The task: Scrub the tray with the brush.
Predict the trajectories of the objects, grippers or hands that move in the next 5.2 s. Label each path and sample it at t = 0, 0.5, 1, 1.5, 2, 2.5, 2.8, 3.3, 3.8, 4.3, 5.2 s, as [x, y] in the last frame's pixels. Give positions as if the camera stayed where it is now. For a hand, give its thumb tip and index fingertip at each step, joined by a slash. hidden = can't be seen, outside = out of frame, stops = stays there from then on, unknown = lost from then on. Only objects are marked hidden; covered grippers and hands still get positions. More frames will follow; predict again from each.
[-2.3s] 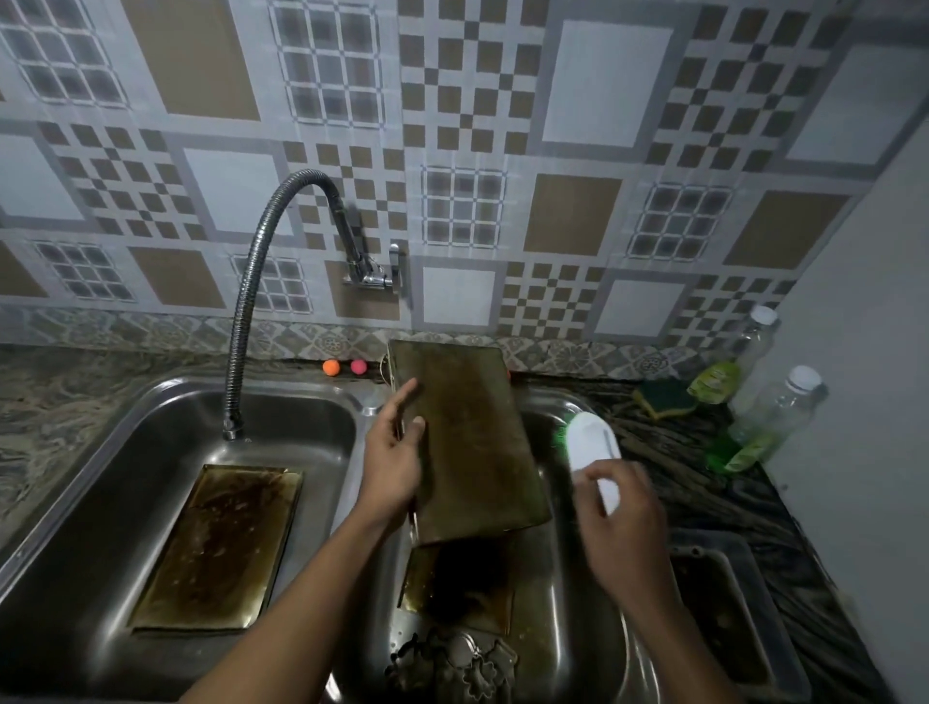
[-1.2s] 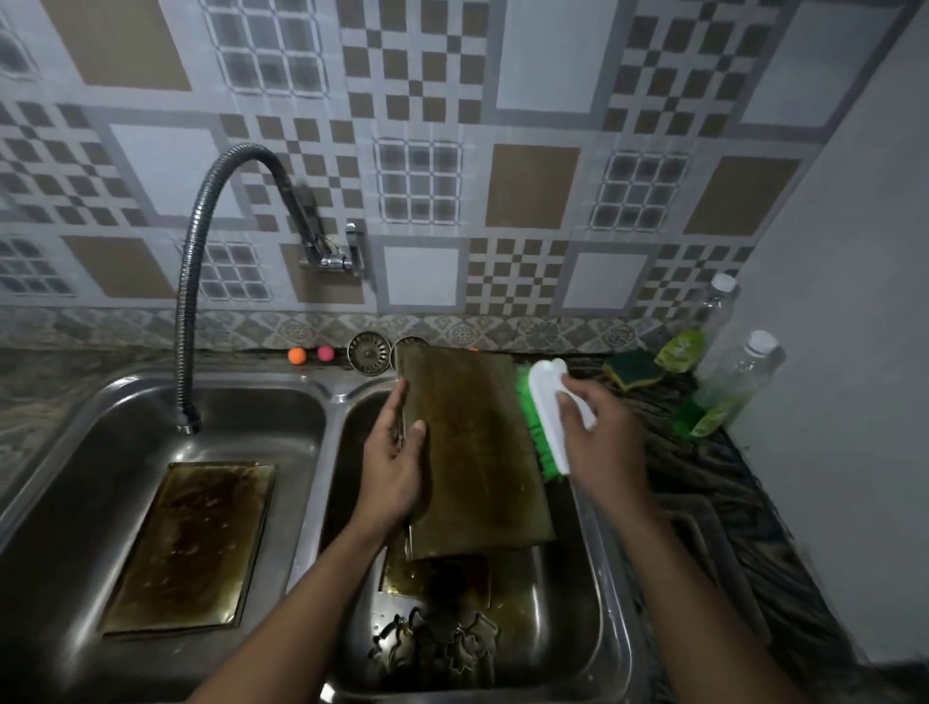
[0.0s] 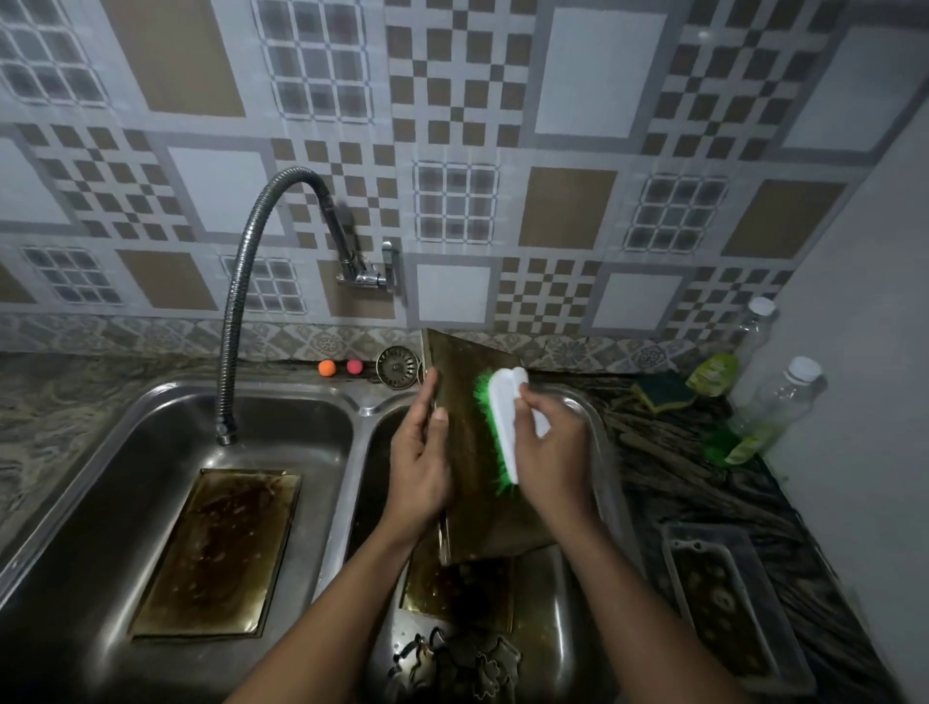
white scrub brush with green bristles: [505, 424] [520, 459] [557, 479] [508, 463] [433, 503] [257, 539] [273, 538] [264, 538] [285, 491] [525, 497] [724, 569]
stained rectangular metal tray: [482, 447] [461, 434] [459, 441] [458, 435] [375, 487] [213, 543] stops
dark stained rectangular metal tray: [459, 586] [459, 586] [459, 586] [459, 586] [459, 586] [459, 586] [459, 586] [459, 586] [459, 586] [459, 586] [468, 539]
left hand: [436, 408]/[428, 368] [411, 401]/[399, 362] [409, 408]/[403, 373] [465, 421]/[474, 407] [291, 535]/[292, 495] [125, 555]/[144, 524] [142, 541]/[155, 539] [154, 557]/[171, 542] [214, 524]/[220, 510] [423, 519]/[420, 501] [434, 556]/[418, 547]
right hand: [522, 402]/[521, 387] [535, 440]/[529, 425] [566, 467]/[560, 442] [474, 531]/[479, 470] [405, 539]/[400, 505] [227, 564]/[239, 554] [239, 560]/[249, 545] [236, 563]/[246, 537] [266, 518]/[267, 499] [514, 521]/[502, 508] [728, 571]/[732, 551]

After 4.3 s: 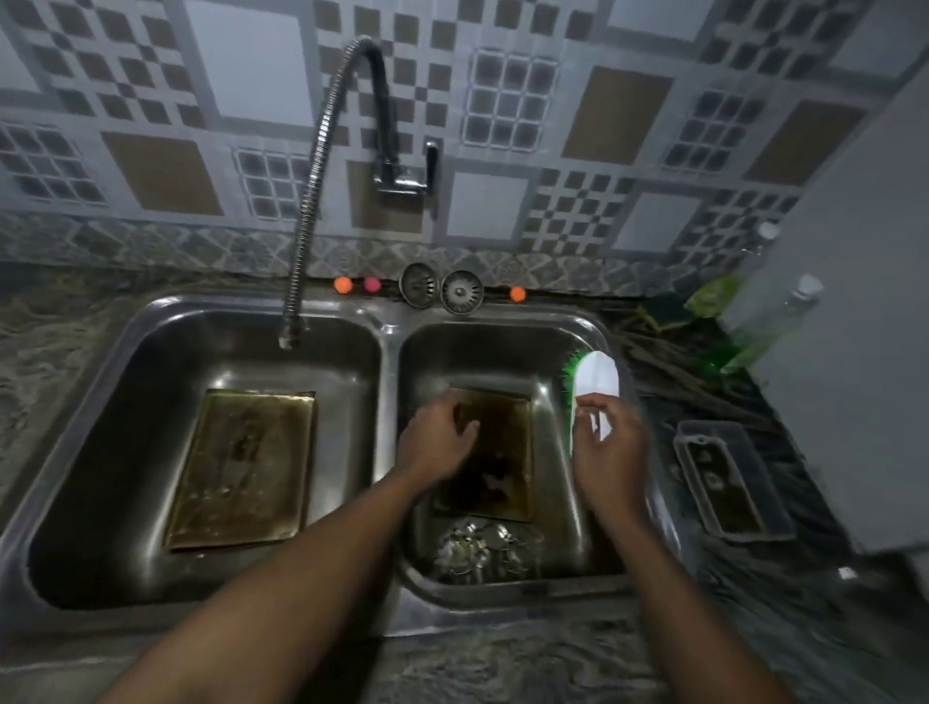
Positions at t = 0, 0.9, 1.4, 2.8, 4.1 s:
white scrub brush with green bristles: [592, 392] [735, 451] [721, 464] [611, 293] [525, 311]
dark stained rectangular metal tray: [486, 454] [488, 449] [499, 438] [554, 330] [560, 320]
left hand: [480, 421]/[472, 406] [461, 463]/[443, 457] [455, 443]/[458, 431] [515, 370]/[521, 307] [534, 317]/[498, 281]
right hand: [580, 414]/[572, 402] [739, 452]/[741, 437] [726, 465]/[727, 452] [628, 293]/[625, 277] [542, 301]/[532, 291]

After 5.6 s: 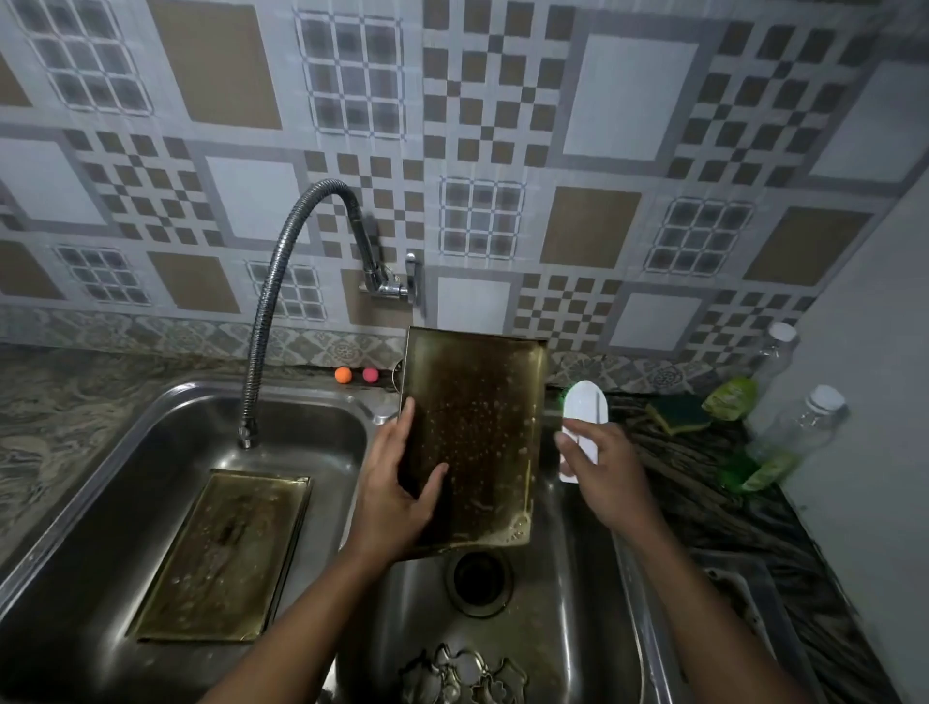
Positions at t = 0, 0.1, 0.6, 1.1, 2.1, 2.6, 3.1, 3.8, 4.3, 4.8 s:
white scrub brush with green bristles: [582, 427] [576, 423] [550, 435] [528, 418] [497, 464] [516, 513] [552, 528] [578, 452] [578, 482] [328, 513]
dark stained rectangular metal tray: [472, 437] [482, 432] [473, 412] [482, 455] [472, 451] [470, 431] [470, 435] [523, 420] [491, 448] [278, 507]
left hand: [443, 467]/[408, 398] [450, 459]/[412, 392] [515, 445]/[525, 412] [457, 437]/[434, 378] [425, 410]/[409, 369] [422, 390]/[399, 355] [422, 395]/[402, 360] [532, 425]/[539, 376] [418, 531]/[423, 498] [186, 567]/[210, 526]
right hand: [561, 435]/[556, 422] [544, 436]/[542, 429] [515, 472]/[515, 454] [536, 435]/[535, 411] [516, 439]/[515, 416] [535, 498]/[533, 467] [568, 514]/[566, 483] [526, 510]/[541, 462] [538, 519]/[547, 495] [292, 539]/[301, 517]

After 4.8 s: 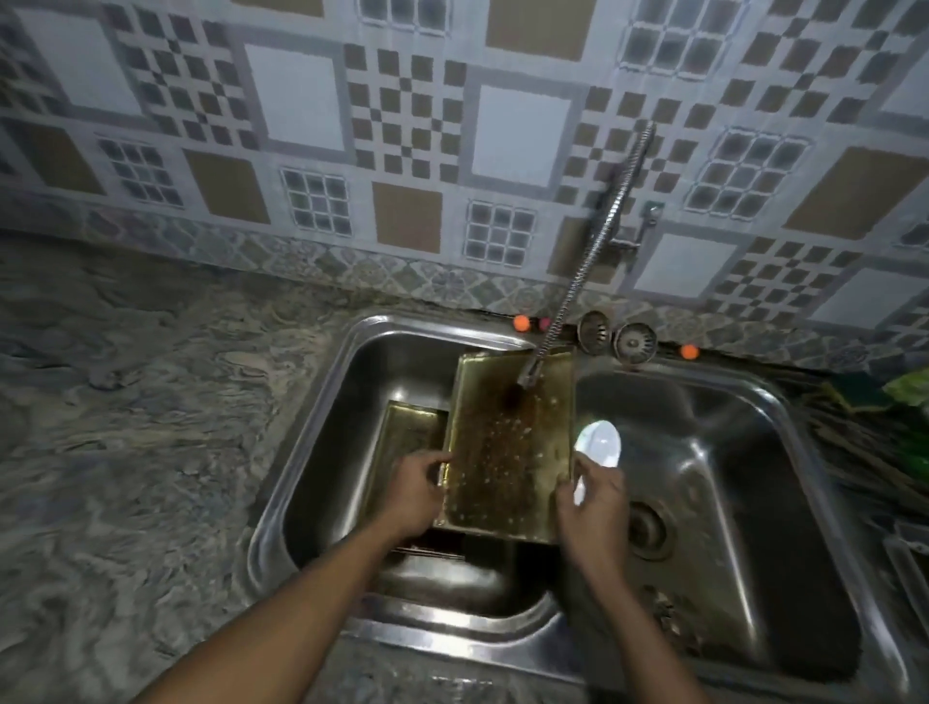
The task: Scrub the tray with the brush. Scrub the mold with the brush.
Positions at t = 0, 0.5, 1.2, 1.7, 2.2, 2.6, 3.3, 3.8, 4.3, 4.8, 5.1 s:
white scrub brush with green bristles: [597, 454] [494, 476] [504, 440] [744, 486] outside outside [800, 478] [762, 458] [763, 451] [763, 456] [778, 458]
dark stained rectangular metal tray: [508, 443] [427, 471] stops
small metal cookie-cutter mold: hidden hidden hidden hidden [712, 617] [706, 614] [738, 479] [698, 460] [695, 461] [696, 446] [712, 449]
left hand: [439, 488]/[452, 454] [351, 494]/[378, 473] [417, 483]/[414, 456] [656, 527]/[652, 502] [728, 642]/[704, 609] [713, 625]/[686, 604] [757, 472]/[741, 447] [725, 465]/[710, 443] [716, 475]/[709, 449] [719, 453]/[702, 439] [725, 452]/[716, 445]
right hand: [564, 474]/[560, 455] [465, 495]/[473, 496] [499, 460]/[491, 456] [753, 490]/[761, 473] outside outside [806, 454]/[794, 444] [762, 435]/[752, 428] [763, 436]/[753, 425] [769, 442]/[763, 434] [781, 443]/[784, 437]

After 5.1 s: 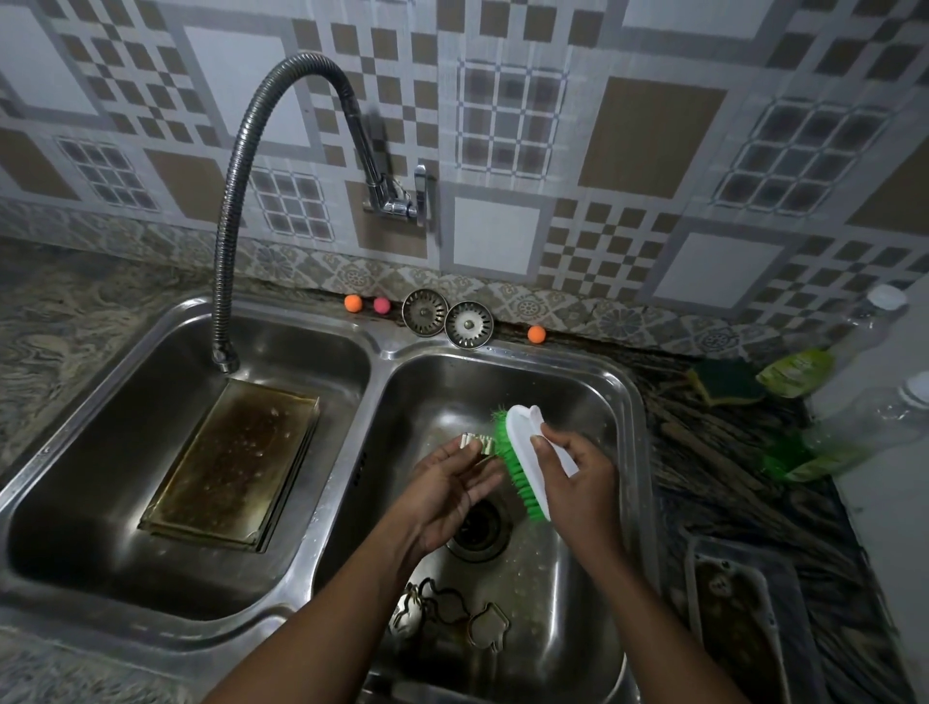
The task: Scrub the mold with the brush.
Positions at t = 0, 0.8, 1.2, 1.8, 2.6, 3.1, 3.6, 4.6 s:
white scrub brush with green bristles: [527, 459] [512, 467] [522, 461] [524, 473] [511, 462] [514, 461] [499, 495] [509, 514]
small metal cookie-cutter mold: [476, 446] [474, 457] [481, 458] [479, 459] [481, 474] [469, 460] [271, 538] [275, 564]
left hand: [484, 449]/[488, 441] [474, 458]/[491, 441] [474, 458]/[494, 443] [471, 446]/[482, 446] [479, 458]/[494, 450] [466, 452]/[478, 443] [272, 549]/[277, 539] [444, 579]/[444, 547]
right hand: [537, 441]/[535, 434] [521, 449]/[521, 443] [530, 444]/[531, 437] [533, 455]/[532, 446] [521, 449]/[519, 440] [519, 446]/[519, 437] [499, 478]/[500, 469] [515, 498]/[515, 485]

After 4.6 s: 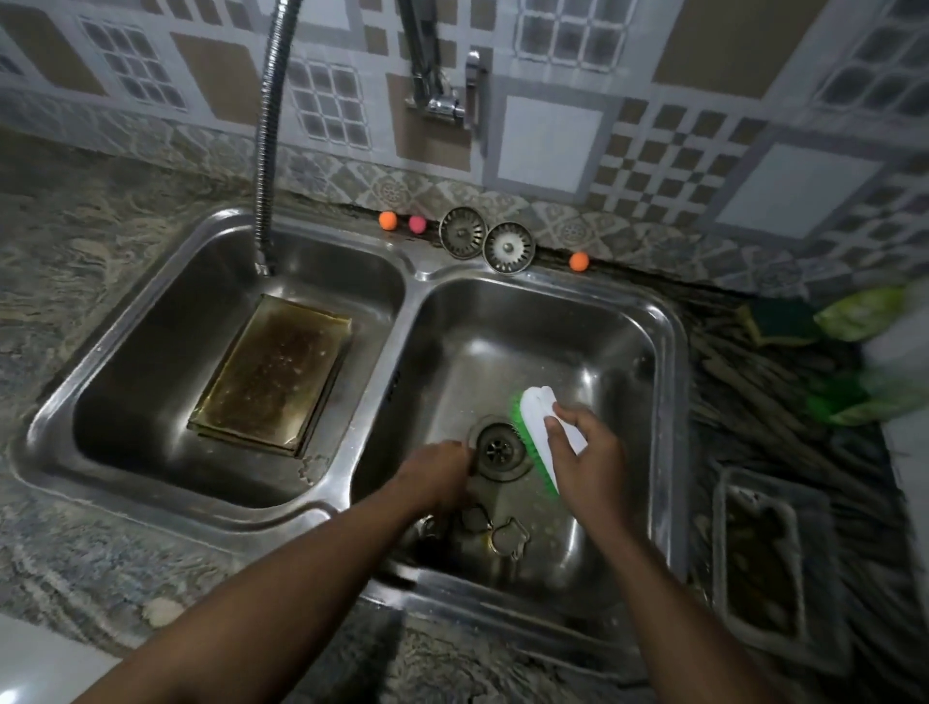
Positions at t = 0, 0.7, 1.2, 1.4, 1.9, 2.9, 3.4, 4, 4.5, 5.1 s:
white scrub brush with green bristles: [543, 434] [781, 502] [775, 547] [765, 554] [774, 511] [602, 417] [589, 427] [565, 420] [580, 424] [575, 423]
small metal cookie-cutter mold: [508, 538] [522, 525] [541, 476] [538, 468] [559, 440] [541, 397] [539, 418] [530, 426] [534, 421] [533, 428]
left hand: [473, 492]/[473, 464] [514, 533]/[519, 519] [546, 492]/[549, 465] [548, 488]/[549, 451] [578, 457]/[570, 415] [562, 426]/[549, 391] [549, 380]/[559, 394] [536, 386]/[545, 402] [538, 396]/[545, 403] [538, 400]/[547, 400]
right hand: [551, 419]/[550, 408] [797, 490]/[803, 478] [787, 539]/[797, 527] [774, 545]/[781, 534] [782, 503]/[786, 487] [612, 401]/[611, 385] [600, 424]/[601, 406] [576, 409]/[574, 397] [592, 402]/[592, 388] [584, 408]/[583, 396]

